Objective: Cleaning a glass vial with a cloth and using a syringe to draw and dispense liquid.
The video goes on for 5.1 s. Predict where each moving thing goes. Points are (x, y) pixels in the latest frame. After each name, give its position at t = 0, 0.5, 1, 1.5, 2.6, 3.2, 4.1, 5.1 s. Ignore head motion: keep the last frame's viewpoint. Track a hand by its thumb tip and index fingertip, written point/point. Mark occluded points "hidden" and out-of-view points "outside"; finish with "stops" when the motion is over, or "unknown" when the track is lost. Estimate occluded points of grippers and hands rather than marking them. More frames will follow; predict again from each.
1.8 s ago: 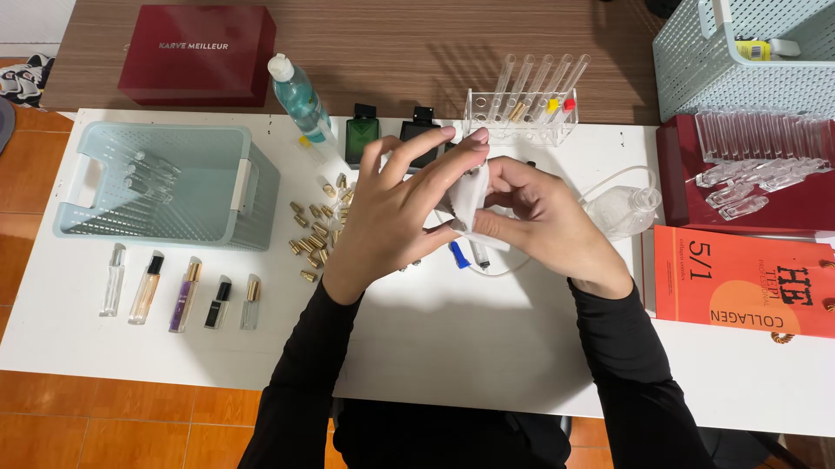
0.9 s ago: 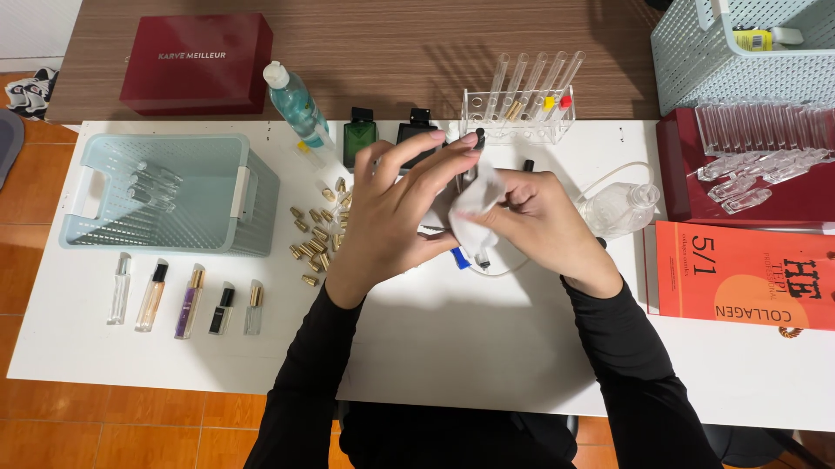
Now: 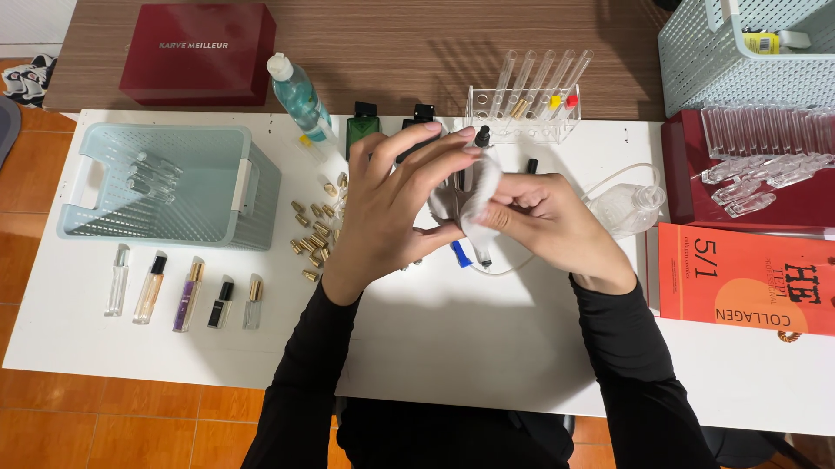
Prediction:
white cleaning cloth: (475, 202) (477, 198) (462, 208) (450, 217) (456, 217) (460, 226) (458, 218) (466, 211)
left hand: (470, 224)/(466, 156) (480, 231)/(454, 140) (469, 207)/(464, 154) (462, 190)/(464, 153) (457, 187)/(452, 140) (483, 243)/(471, 158) (473, 201)/(466, 157) (482, 217)/(453, 146)
right hand: (478, 215)/(465, 205) (484, 191)/(476, 209) (460, 211)/(453, 187) (456, 231)/(462, 216) (465, 211)/(460, 149) (470, 218)/(462, 212) (463, 230)/(457, 209) (477, 211)/(463, 202)

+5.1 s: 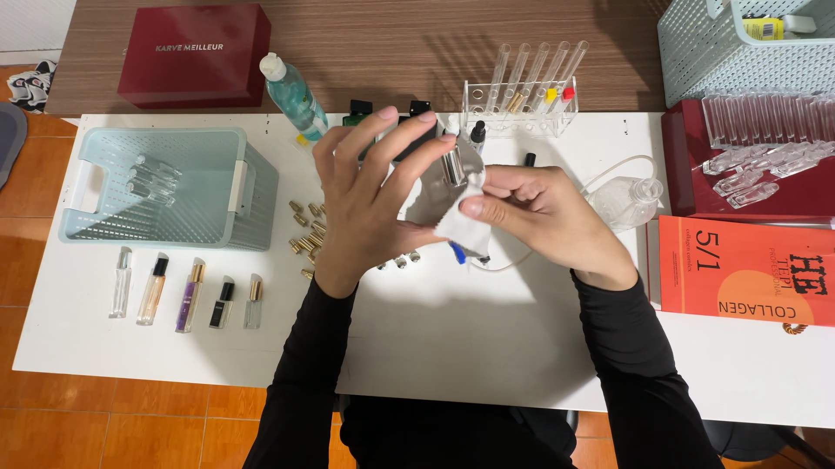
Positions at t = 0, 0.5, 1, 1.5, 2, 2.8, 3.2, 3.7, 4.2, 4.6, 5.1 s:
white cleaning cloth: (461, 208) (461, 215) (461, 211) (455, 206) (454, 196) (466, 220) (466, 227) (460, 193) (474, 197) (464, 164) (455, 190)
left hand: (476, 215)/(444, 143) (459, 219)/(449, 146) (459, 218)/(462, 148) (454, 195)/(444, 136) (460, 218)/(446, 144) (465, 234)/(453, 151) (477, 241)/(463, 157) (467, 219)/(444, 139) (469, 235)/(460, 152) (474, 215)/(446, 134) (463, 229)/(448, 136)
right hand: (471, 208)/(458, 200) (474, 193)/(458, 187) (466, 192)/(487, 213) (463, 218)/(448, 187) (462, 209)/(452, 183) (472, 206)/(464, 217) (460, 219)/(456, 210) (470, 204)/(451, 182) (469, 208)/(457, 167) (494, 194)/(474, 149) (486, 204)/(460, 146)

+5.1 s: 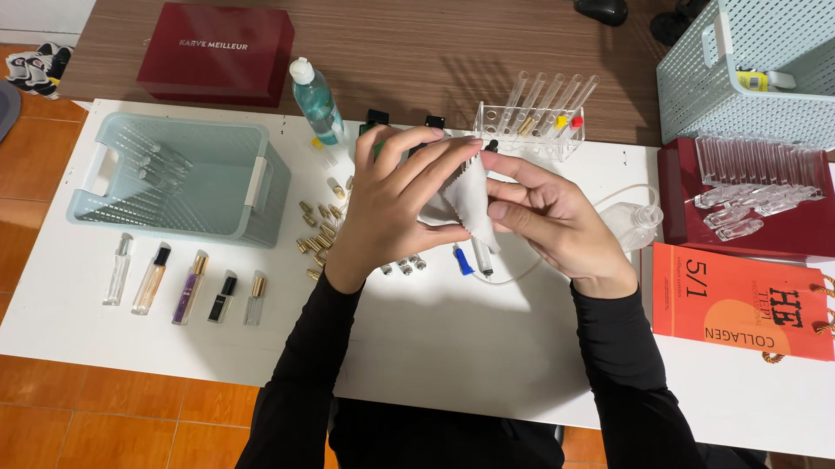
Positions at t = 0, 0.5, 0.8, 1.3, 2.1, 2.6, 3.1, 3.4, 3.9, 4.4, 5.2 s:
white cleaning cloth: (470, 198) (471, 201) (478, 206) (479, 210) (484, 227) (483, 220) (482, 223) (482, 223) (486, 237) (480, 239) (471, 225)
left hand: (475, 236)/(473, 146) (463, 223)/(479, 151) (476, 233)/(482, 151) (475, 236)/(490, 160) (487, 246)/(500, 173) (480, 248)/(490, 167) (487, 255)/(496, 176) (487, 250)/(493, 175) (472, 238)/(484, 174) (457, 225)/(484, 179) (489, 239)/(483, 182)
right hand: (499, 214)/(478, 158) (474, 211)/(483, 207) (475, 223)/(475, 199) (476, 228)/(482, 213) (487, 220)/(505, 219) (482, 224)/(506, 231) (479, 239)/(492, 220) (484, 244)/(483, 220) (482, 221)/(475, 218) (485, 228)/(487, 228) (471, 246)/(467, 227)

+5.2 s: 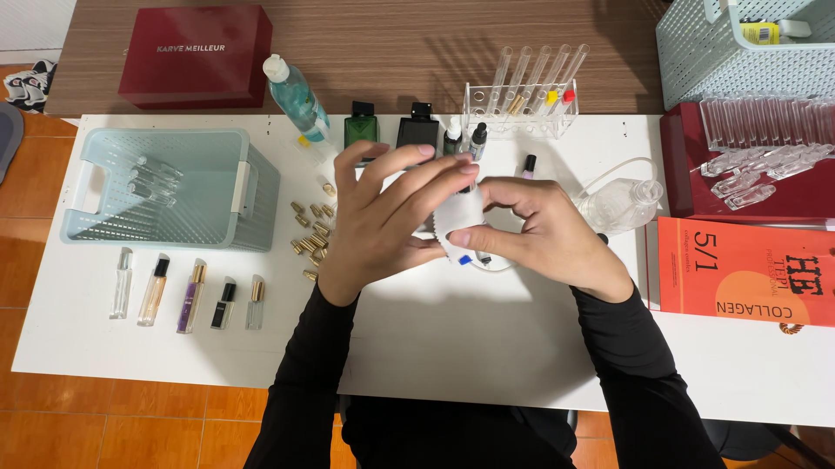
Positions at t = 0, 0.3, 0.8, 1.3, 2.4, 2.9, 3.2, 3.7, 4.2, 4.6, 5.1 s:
clear glass vial with silver cap: hidden (455, 197) (463, 199) hidden hidden hidden hidden hidden hidden (469, 198) (469, 206)
white cleaning cloth: (458, 219) (475, 221) (477, 234) (475, 221) (481, 248) (481, 236) (487, 233) (484, 222) (474, 224) (483, 207) (485, 196)
left hand: (478, 232)/(463, 174) (474, 237)/(454, 168) (449, 223)/(461, 170) (460, 227)/(460, 171) (466, 250)/(470, 189) (465, 254)/(459, 197) (489, 280)/(473, 196) (471, 247)/(467, 180) (449, 238)/(450, 196) (476, 253)/(468, 159) (484, 247)/(469, 162)
right hand: (459, 241)/(455, 220) (480, 232)/(463, 215) (483, 222)/(479, 223) (476, 228)/(465, 209) (492, 226)/(469, 223) (483, 217)/(475, 217) (489, 217)/(471, 200) (482, 211)/(471, 200) (474, 210)/(463, 208) (499, 197)/(486, 211) (495, 193)/(471, 168)

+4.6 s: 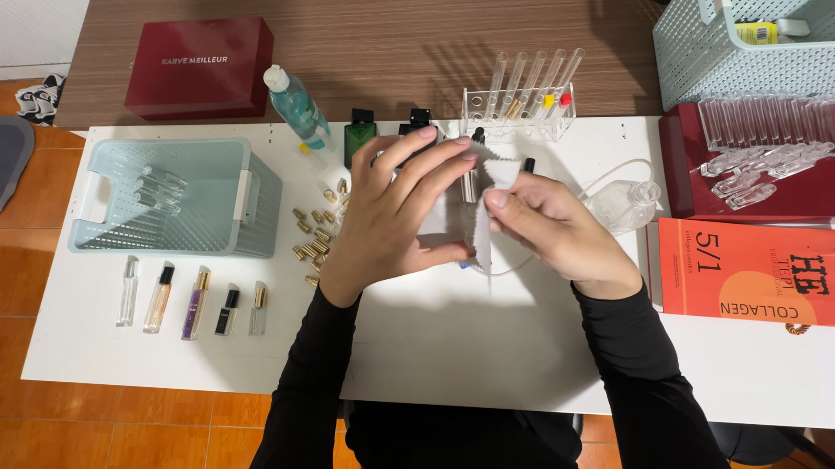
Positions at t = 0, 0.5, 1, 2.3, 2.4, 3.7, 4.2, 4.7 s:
clear glass vial with silver cap: (468, 199) (469, 208) (469, 210) (470, 214) (471, 221) (463, 229) (466, 222) hidden
white cleaning cloth: (483, 208) (484, 198) (485, 203) (482, 219) (483, 219) (476, 219) (476, 215) (476, 229)
left hand: (476, 254)/(467, 161) (484, 249)/(467, 164) (483, 251)/(466, 168) (487, 265)/(465, 188) (483, 264)/(473, 185) (483, 267)/(453, 190) (484, 264)/(460, 183) (483, 260)/(453, 202)
right hand: (498, 198)/(487, 212) (495, 194)/(471, 170) (487, 203)/(473, 188) (489, 218)/(476, 209) (491, 226)/(476, 208) (486, 221)/(470, 210) (489, 215)/(472, 205) (493, 221)/(504, 239)

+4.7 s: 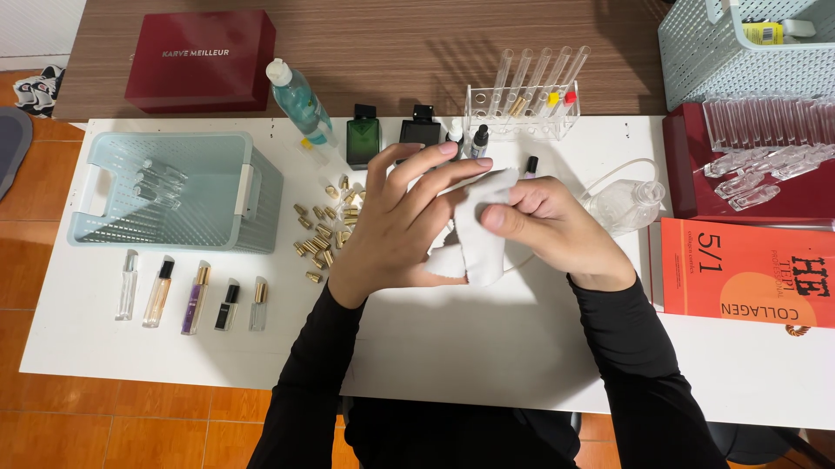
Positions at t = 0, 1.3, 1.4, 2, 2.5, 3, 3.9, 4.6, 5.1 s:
left hand: (485, 259)/(457, 200) (484, 257)/(459, 200) (485, 263)/(459, 200) (485, 263)/(449, 210) (481, 261)/(443, 213) (477, 265)/(462, 189) (478, 262)/(472, 186) (477, 250)/(470, 183) (479, 256)/(467, 189)
right hand: (495, 220)/(506, 239) (482, 226)/(466, 215) (482, 229)/(467, 216) (486, 220)/(487, 234) (484, 221)/(480, 230) (483, 220)/(472, 222) (486, 218)/(472, 211) (486, 220)/(475, 213) (490, 211)/(478, 208)

